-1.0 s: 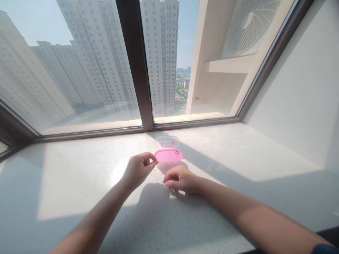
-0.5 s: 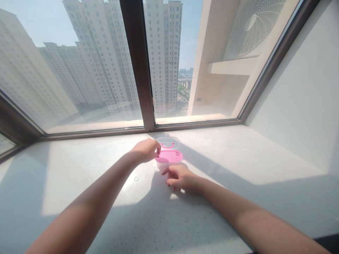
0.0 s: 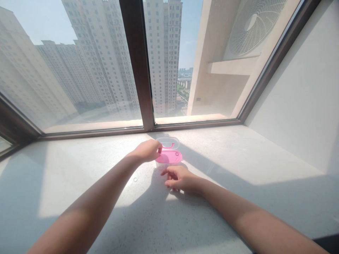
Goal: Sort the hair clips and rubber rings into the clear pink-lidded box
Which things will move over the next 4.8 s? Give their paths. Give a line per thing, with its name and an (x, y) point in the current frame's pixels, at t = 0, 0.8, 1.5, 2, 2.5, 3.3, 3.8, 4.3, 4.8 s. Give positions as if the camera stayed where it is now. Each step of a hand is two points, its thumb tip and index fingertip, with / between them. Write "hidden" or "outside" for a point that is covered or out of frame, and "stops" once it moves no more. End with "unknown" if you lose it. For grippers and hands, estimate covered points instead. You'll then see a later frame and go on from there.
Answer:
small pale rubber ring: (136, 180) (136, 180) hidden hidden (145, 171) hidden hidden (165, 176) (166, 176)
small translucent rubber ring: hidden hidden hidden hidden (152, 175) hidden hidden (169, 176) (169, 177)
left hand: (157, 153)/(159, 155) (153, 151)/(154, 154) (134, 179)/(132, 181) (147, 173)/(150, 172) (147, 173)/(151, 174) (151, 168)/(151, 167) (160, 167)/(163, 168) (166, 174)/(166, 176) (168, 178)/(172, 176)
right hand: (167, 185)/(162, 178) (167, 186)/(162, 180) (154, 200)/(151, 179) (157, 197)/(153, 184) (158, 186)/(155, 181) (163, 185)/(161, 187) (172, 179)/(170, 181) (171, 178)/(172, 177) (172, 182)/(167, 169)

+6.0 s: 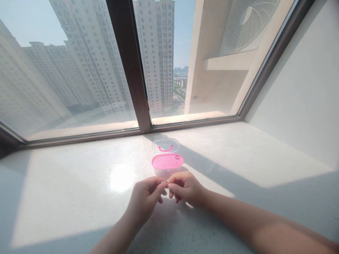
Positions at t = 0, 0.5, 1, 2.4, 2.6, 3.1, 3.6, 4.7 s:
left hand: (166, 183)/(169, 190) (166, 183)/(164, 195) (167, 184)/(165, 191) (167, 182)/(165, 191) (167, 181)/(166, 189) stops
right hand: (167, 188)/(168, 191) (168, 185)/(169, 189) (168, 184)/(169, 188) (168, 184)/(168, 187) (169, 184)/(169, 188) (171, 183)/(170, 187) stops

